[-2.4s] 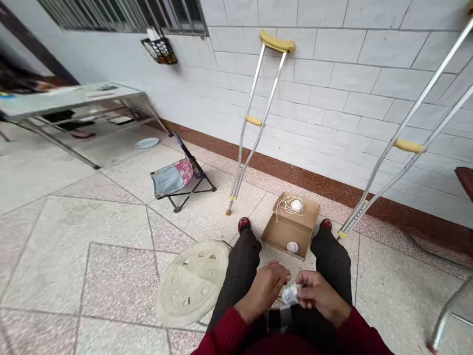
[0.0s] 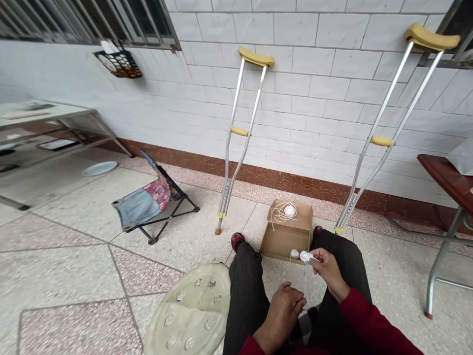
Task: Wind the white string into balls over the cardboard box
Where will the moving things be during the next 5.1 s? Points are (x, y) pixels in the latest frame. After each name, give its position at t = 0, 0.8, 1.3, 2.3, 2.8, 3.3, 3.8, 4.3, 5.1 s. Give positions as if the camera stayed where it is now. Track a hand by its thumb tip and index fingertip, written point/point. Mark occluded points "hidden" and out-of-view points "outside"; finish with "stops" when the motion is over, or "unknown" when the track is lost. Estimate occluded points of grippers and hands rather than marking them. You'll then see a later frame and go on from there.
white string ball: (305, 256) (295, 306) (301, 293) (304, 266) (306, 265) (301, 286) (297, 300) (300, 251) (304, 263)
left hand: (302, 298)/(300, 312) (295, 290)/(294, 303) (295, 293)/(294, 305) (305, 309)/(299, 328) (305, 288)/(301, 303) (300, 278)/(299, 295) (296, 276)/(291, 292) (299, 284)/(296, 299) (304, 291)/(300, 308)
right hand: (307, 260)/(309, 259) (301, 311)/(302, 300) (299, 297)/(303, 286) (306, 269)/(309, 267) (310, 268)/(311, 263) (307, 293)/(307, 285) (304, 302)/(304, 292) (301, 259)/(302, 250) (308, 271)/(308, 264)

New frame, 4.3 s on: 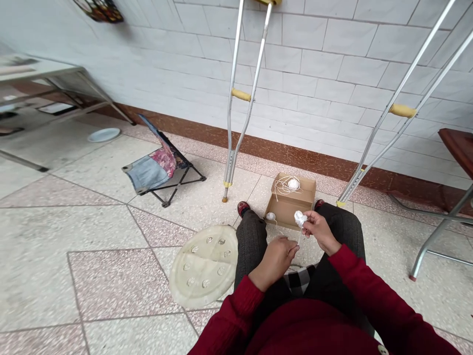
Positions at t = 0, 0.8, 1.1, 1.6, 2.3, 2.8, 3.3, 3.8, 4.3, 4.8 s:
white string ball: (300, 218) (304, 228) (295, 261) (303, 238) (298, 242) (303, 229) (307, 238) (296, 256) (302, 234) (298, 258)
left hand: (298, 246)/(295, 257) (302, 251)/(297, 264) (297, 243)/(294, 250) (302, 254)/(300, 264) (302, 260)/(298, 269) (306, 260)/(302, 270) (304, 252)/(298, 266) (296, 241)/(294, 252) (292, 261)/(288, 271) (297, 242)/(293, 253)
right hand: (301, 225)/(302, 218) (307, 235)/(308, 230) (301, 268)/(299, 258) (303, 245)/(306, 238) (300, 248)/(302, 240) (305, 238)/(309, 231) (311, 243)/(311, 237) (300, 265)/(303, 256) (302, 240)/(302, 232) (300, 266)/(299, 256)

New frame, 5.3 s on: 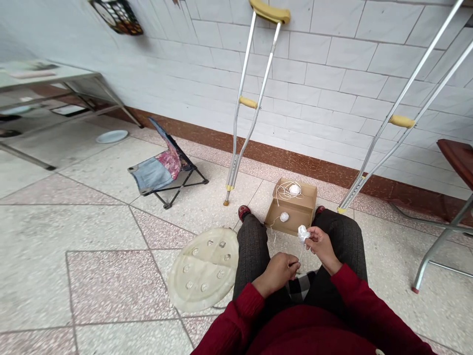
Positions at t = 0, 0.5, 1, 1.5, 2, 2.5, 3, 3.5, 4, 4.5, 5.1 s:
white string ball: (304, 233) (299, 260) (295, 265) (298, 257) (293, 268) (304, 233) (295, 261) (292, 264) (294, 268) (301, 252) (304, 240)
left hand: (299, 264)/(294, 277) (299, 246)/(294, 257) (297, 249)/(290, 262) (293, 258)/(292, 271) (294, 257)/(292, 265) (302, 269)/(297, 282) (296, 246)/(291, 259) (296, 250)/(296, 258) (300, 260)/(296, 268) (295, 271)/(293, 280) (299, 266)/(295, 279)
right hand: (304, 240)/(306, 234) (302, 268)/(301, 258) (298, 273)/(295, 253) (300, 259)/(295, 247) (295, 272)/(296, 262) (304, 241)/(305, 235) (295, 269)/(298, 258) (294, 271)/(290, 250) (294, 278)/(293, 262) (298, 259)/(301, 249) (303, 247)/(305, 239)

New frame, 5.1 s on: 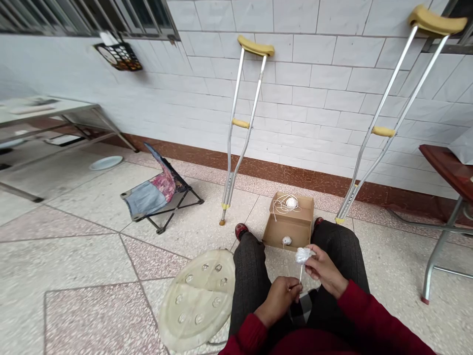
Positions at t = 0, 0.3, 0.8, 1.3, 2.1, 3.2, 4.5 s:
white string ball: (303, 255) (298, 292) (306, 267) (308, 244) (307, 262) (309, 249) (306, 270)
left hand: (300, 284)/(297, 299) (298, 274)/(294, 285) (300, 277)/(298, 289) (307, 283)/(301, 299) (302, 282)/(297, 297) (307, 285)/(301, 299) (297, 264)/(294, 279)
right hand: (303, 263)/(304, 253) (301, 301)/(296, 285) (302, 275)/(304, 262) (310, 252)/(312, 244) (308, 267)/(308, 258) (310, 254)/(314, 247) (306, 277)/(305, 264)

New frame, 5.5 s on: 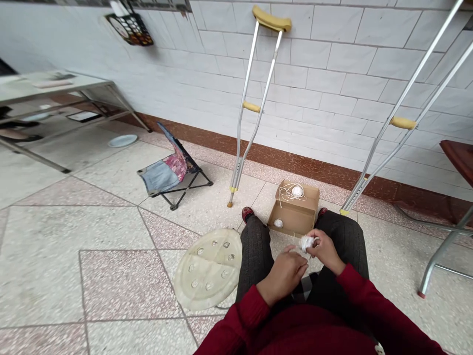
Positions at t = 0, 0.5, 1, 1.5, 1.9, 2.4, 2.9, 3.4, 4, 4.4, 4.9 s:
white string ball: (306, 245) (307, 262) (316, 234) (320, 250) (308, 269) (311, 247) (315, 246) (307, 233) (308, 227) (319, 216) (320, 242)
left hand: (306, 263)/(303, 273) (305, 243)/(303, 253) (309, 263)/(306, 275) (311, 262)/(307, 272) (303, 259)/(299, 263) (308, 258)/(306, 267) (310, 227)/(308, 237) (307, 220)/(304, 228) (303, 229)/(304, 234) (313, 242)/(309, 254) (306, 238)/(304, 250)
right hand: (308, 250)/(309, 239) (308, 269)/(306, 256) (317, 233)/(314, 227) (320, 258)/(319, 249) (307, 274)/(309, 264) (312, 253)/(316, 244) (319, 254)/(314, 241) (309, 238)/(314, 227) (308, 233)/(307, 222) (319, 222)/(321, 213) (322, 248)/(319, 233)

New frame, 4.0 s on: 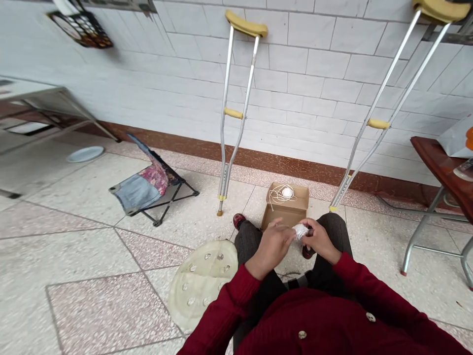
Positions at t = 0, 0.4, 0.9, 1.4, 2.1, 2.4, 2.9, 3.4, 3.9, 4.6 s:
white string ball: (300, 233) (310, 221) (312, 247) (301, 256) (300, 256) (305, 245) (309, 218) (306, 242) (295, 261) (299, 259)
left hand: (296, 236)/(297, 240) (306, 247)/(304, 258) (299, 243)/(298, 255) (297, 248)/(294, 257) (295, 242)/(294, 250) (303, 244)/(304, 255) (302, 251)/(301, 262) (297, 246)/(298, 256) (293, 241)/(295, 248) (297, 243)/(297, 251)
right hand: (301, 238)/(299, 227) (310, 228)/(312, 218) (314, 253)/(311, 238) (306, 259)/(304, 250) (303, 260)/(305, 248) (309, 250)/(304, 230) (311, 223)/(311, 214) (309, 246)/(307, 232) (301, 266)/(298, 251) (304, 264)/(300, 250)

